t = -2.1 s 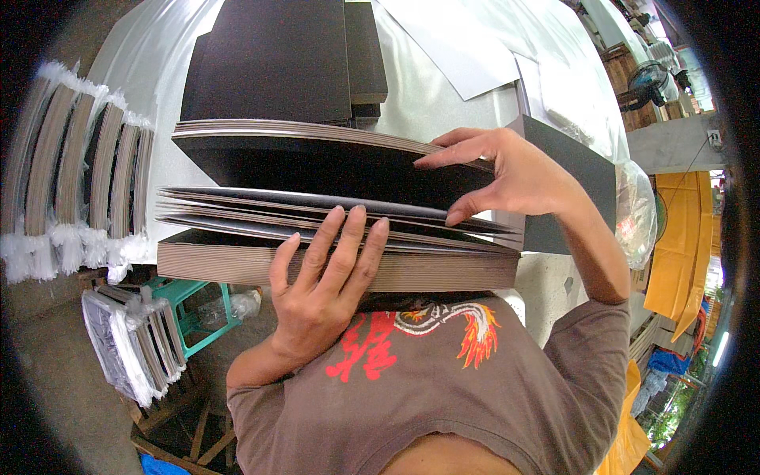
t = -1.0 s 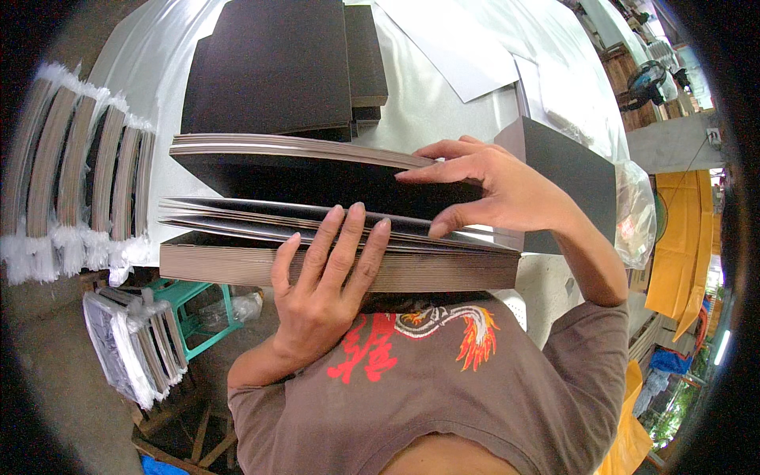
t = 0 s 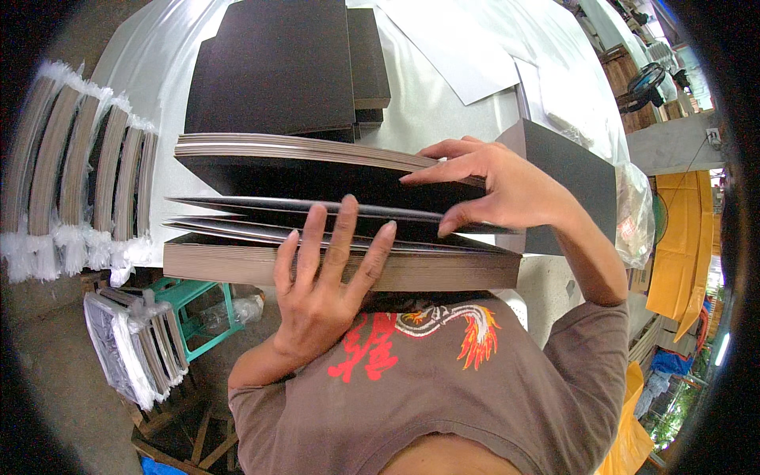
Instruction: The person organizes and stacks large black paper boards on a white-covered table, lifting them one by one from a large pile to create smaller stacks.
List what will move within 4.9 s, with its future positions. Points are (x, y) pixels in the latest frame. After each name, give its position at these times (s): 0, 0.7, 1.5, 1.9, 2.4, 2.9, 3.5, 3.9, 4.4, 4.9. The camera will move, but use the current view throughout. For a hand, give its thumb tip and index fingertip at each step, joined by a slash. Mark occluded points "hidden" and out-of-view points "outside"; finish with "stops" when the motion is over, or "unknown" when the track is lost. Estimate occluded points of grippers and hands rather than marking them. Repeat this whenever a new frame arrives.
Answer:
thick bundle of black boards: (335, 169) (335, 172) (335, 153) (337, 164) (335, 158) (334, 168) (335, 173) (333, 174) (331, 178) (329, 180)
left hand: (375, 276)/(381, 229) (361, 267)/(385, 229) (366, 271)/(387, 236) (363, 271)/(386, 238) (364, 269)/(391, 244) (364, 274)/(387, 241) (363, 277)/(389, 251) (369, 276)/(392, 250) (366, 278)/(389, 252) (367, 279)/(387, 253)
right hand: (445, 228)/(412, 182) (450, 254)/(411, 185) (446, 243)/(413, 182) (451, 188)/(411, 172) (445, 218)/(416, 187) (450, 199)/(416, 179) (447, 202)/(411, 186) (447, 213)/(412, 187) (438, 228)/(414, 195) (437, 215)/(411, 198)

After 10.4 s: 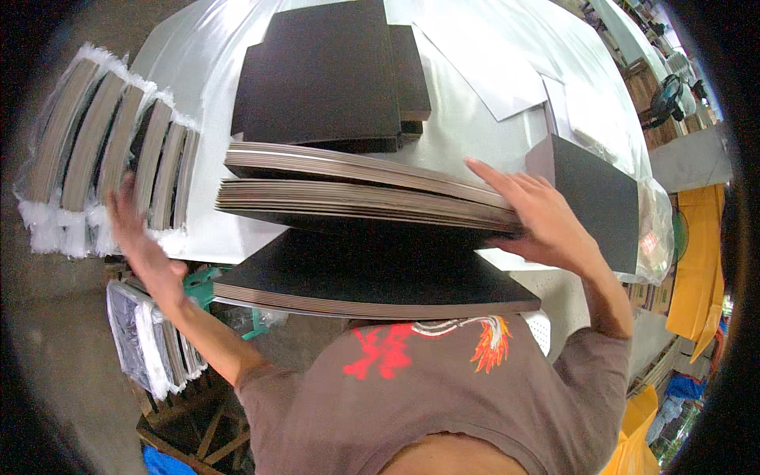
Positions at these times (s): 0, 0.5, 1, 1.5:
thick bundle of black boards: (368, 199) (387, 208) (334, 98) (315, 32)
left hand: (212, 262)/(126, 189) (285, 225)/(259, 175) (178, 80)/(174, 74) (222, 8)/(213, 28)
right hand: (500, 240)/(477, 156) (478, 252)/(493, 213) (495, 143)/(517, 90) outside

